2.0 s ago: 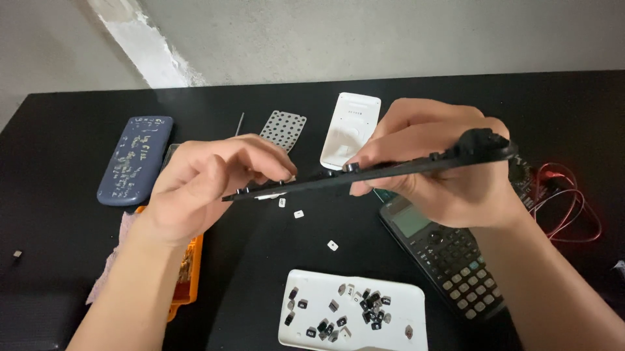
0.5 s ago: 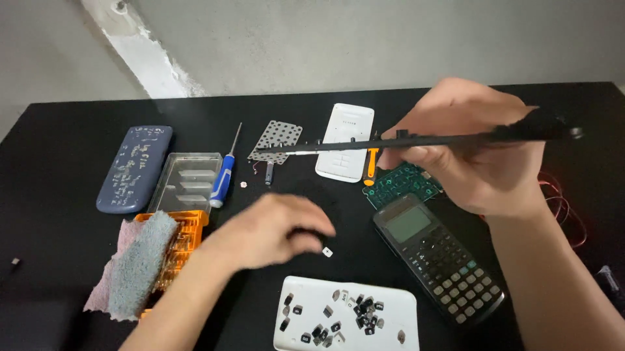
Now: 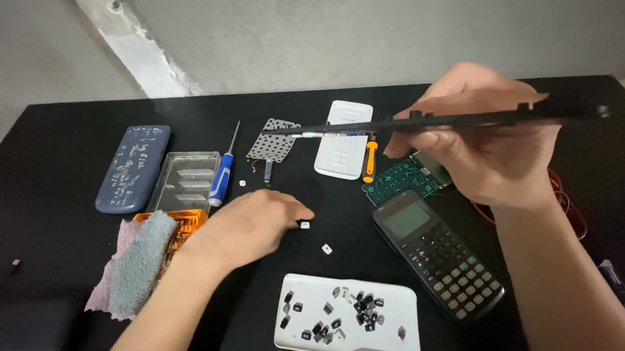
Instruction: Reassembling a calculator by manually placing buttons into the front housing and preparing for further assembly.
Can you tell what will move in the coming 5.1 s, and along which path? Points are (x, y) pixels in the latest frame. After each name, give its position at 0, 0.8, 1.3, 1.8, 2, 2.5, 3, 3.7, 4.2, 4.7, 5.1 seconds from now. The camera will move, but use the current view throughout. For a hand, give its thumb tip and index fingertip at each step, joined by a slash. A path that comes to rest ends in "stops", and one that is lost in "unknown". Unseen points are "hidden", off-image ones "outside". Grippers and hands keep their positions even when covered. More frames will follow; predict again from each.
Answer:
black calculator front housing: (435, 122) (404, 124) (404, 135) (390, 141) (392, 139) (404, 129) (414, 126) (415, 142) stops
small white calculator button: (305, 225) (305, 225) (305, 225) (306, 228) (306, 223) (319, 260) (299, 212) (275, 154) (277, 164) (279, 215) (279, 215)
small white calculator button: (327, 250) (359, 307) (348, 246) (344, 218) stops
left hand: (266, 228)/(308, 216) (353, 306)/(364, 299) (269, 237)/(276, 235) (279, 227)/(311, 226) (292, 227)/(303, 230) (312, 275)/(324, 235) (297, 261)/(301, 255) (269, 168)/(250, 136) (273, 173)/(254, 150) (247, 206)/(258, 186) (216, 189)/(241, 165)
right hand: (418, 133)/(406, 116) (402, 132)/(394, 120) (401, 141)/(393, 132) (388, 150)/(380, 137) (391, 146)/(382, 135) (402, 136)/(395, 133) (410, 138)/(407, 131) (426, 151)/(416, 139) (423, 154)/(413, 158) (427, 150)/(414, 151) (423, 147)/(407, 145)

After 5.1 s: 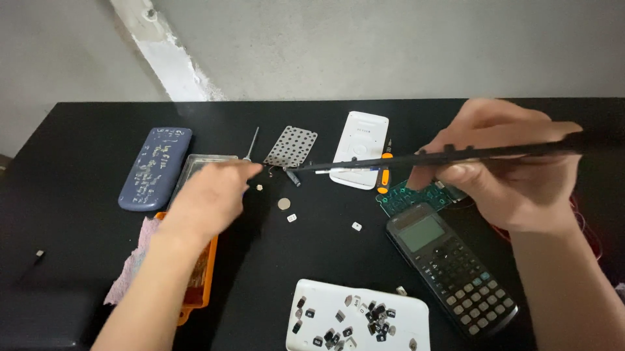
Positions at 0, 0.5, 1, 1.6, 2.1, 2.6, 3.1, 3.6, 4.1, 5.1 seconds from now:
black calculator front housing: (435, 158) (420, 167) (415, 182) (396, 190) (381, 207) (384, 206) (397, 239) (372, 251) (401, 232) (429, 202)
small white calculator button: hidden hidden hidden hidden hidden hidden (293, 206) (290, 193) (288, 181) (287, 174)
left hand: (231, 191)/(256, 169) (223, 199)/(247, 204) (364, 288)/(413, 294) (344, 295)/(338, 304) (323, 317)/(329, 332) (357, 313)/(354, 316) (286, 206)/(284, 196) (276, 207)/(295, 202) (279, 194)/(287, 176) (278, 181)/(291, 169)
right hand: (445, 160)/(427, 157) (421, 158)/(417, 155) (423, 155)/(413, 155) (413, 183)/(408, 182) (393, 221)/(393, 201) (401, 199)/(400, 203) (407, 229)/(409, 224) (390, 231)/(386, 236) (399, 210)/(406, 222) (459, 202)/(435, 190)

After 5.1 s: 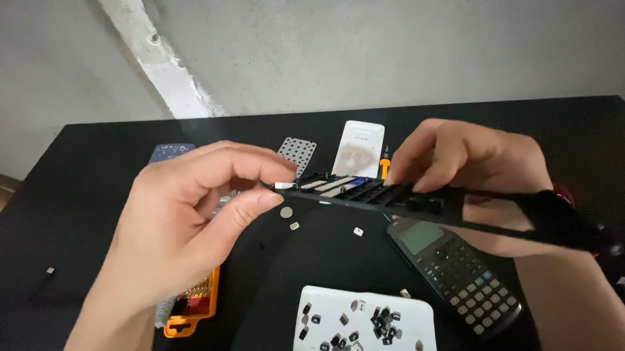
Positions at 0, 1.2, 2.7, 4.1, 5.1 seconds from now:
black calculator front housing: (420, 207) (394, 224) (397, 246) (453, 218) (518, 130)
small white calculator button: (283, 185) hidden hidden (316, 184) hidden
left hand: (275, 193)/(287, 181) (260, 177)/(275, 182) (285, 222)/(280, 222) (276, 244)/(274, 192) (332, 327)/(340, 304)
right hand: (448, 205)/(425, 195) (384, 198)/(394, 216) (417, 213)/(419, 234) (479, 215)/(458, 192) (544, 123)/(514, 116)

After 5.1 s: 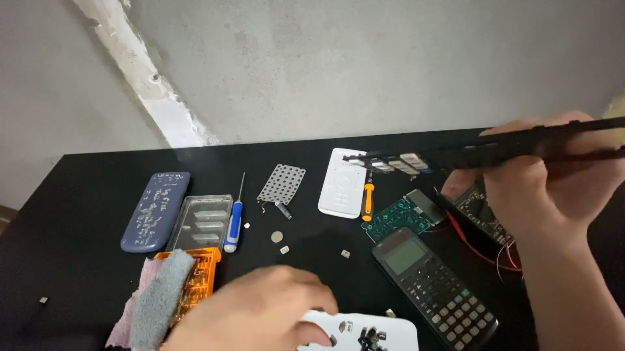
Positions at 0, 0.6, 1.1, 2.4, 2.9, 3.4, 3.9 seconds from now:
black calculator front housing: (478, 154) (447, 150) (420, 145) (445, 145) (445, 145) (488, 128) (560, 90)
assembled black scientific calculator: (435, 290) (435, 290) (435, 290) (435, 290) (435, 290) (435, 290) (400, 218)
small white calculator button: hidden (321, 174) (325, 158) (338, 165) (344, 165) (375, 139) (420, 82)
left hand: (325, 342)/(332, 319) (298, 333)/(311, 345) (295, 306)/(302, 323) (336, 274)/(332, 284) (324, 294)/(335, 296) (346, 259)/(362, 247) (349, 253)/(373, 205)
right hand: (497, 148)/(475, 142) (444, 155)/(462, 154) (461, 150)/(453, 135) (461, 156)/(464, 147) (475, 158)/(497, 138) (519, 143)/(555, 126) (586, 89)/outside

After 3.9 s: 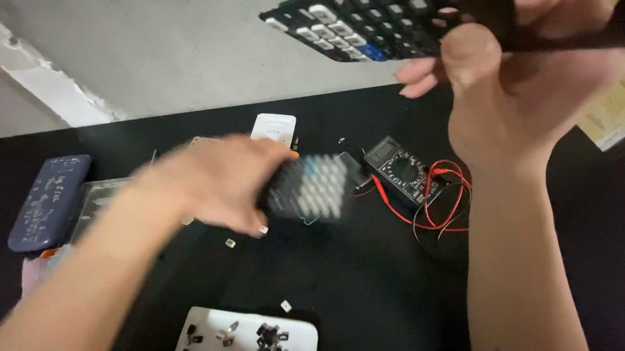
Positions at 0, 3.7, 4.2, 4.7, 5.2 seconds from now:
black calculator front housing: (430, 24) hidden hidden (311, 233) (387, 204)
assembled black scientific calculator: (298, 187) (222, 156) stops
grey and pink cleaning cloths: (39, 273) outside outside outside outside
orange screwdriver bit case with clear lid: (83, 219) (83, 258) (85, 265) (94, 272) (104, 279)
small white calculator button: (276, 24) hidden hidden (269, 204) (347, 175)
left hand: (256, 228)/(286, 174) (134, 346)/(31, 285) outside/(23, 296) unknown

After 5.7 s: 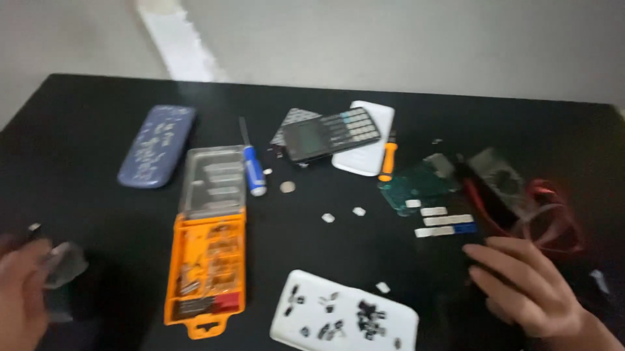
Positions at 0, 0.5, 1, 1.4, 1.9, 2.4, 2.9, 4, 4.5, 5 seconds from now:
black calculator front housing: (454, 253) (453, 300) (425, 283) (424, 276) (426, 265) (420, 256) (421, 264) stops
assembled black scientific calculator: (330, 135) (330, 135) (323, 92) (338, 80) (361, 124) (348, 111) (352, 87) (364, 124) stops
white calculator back cover: (364, 139) (364, 139) (364, 139) (364, 139) (377, 142) (356, 120) (362, 91) (380, 134) stops
grey and pink cleaning cloths: (61, 265) (29, 270) stops
black multimeter with red leads: (503, 182) (503, 182) (503, 182) (503, 182) (503, 182) (503, 182) (521, 159) hidden (539, 176) (539, 176)
blue-handled screwdriver: (252, 165) (252, 165) (252, 165) (252, 165) (252, 165) (252, 165) (252, 165) (252, 165) (251, 159) (199, 154)
small white calculator button: (413, 204) (408, 250) (389, 249) (389, 239) (386, 225) (385, 223) (393, 228) stops
left hand: (44, 274)/(62, 239) (282, 170)/(281, 127) (313, 118)/(305, 83) (340, 115)/(310, 66) (378, 147)/(339, 114) (364, 120)/(324, 101) (357, 91)/(337, 97) (258, 168)/(239, 138) (265, 194)/(261, 171) (191, 180)/(190, 157)
right hand: (484, 298)/(472, 272) (479, 329)/(480, 328) (468, 319)/(444, 298) (460, 325)/(439, 293) (449, 292)/(424, 274) (462, 286)/(429, 265) (506, 181)/(529, 133) (489, 186)/(495, 132) (279, 171)/(275, 166) (284, 163)/(281, 109)

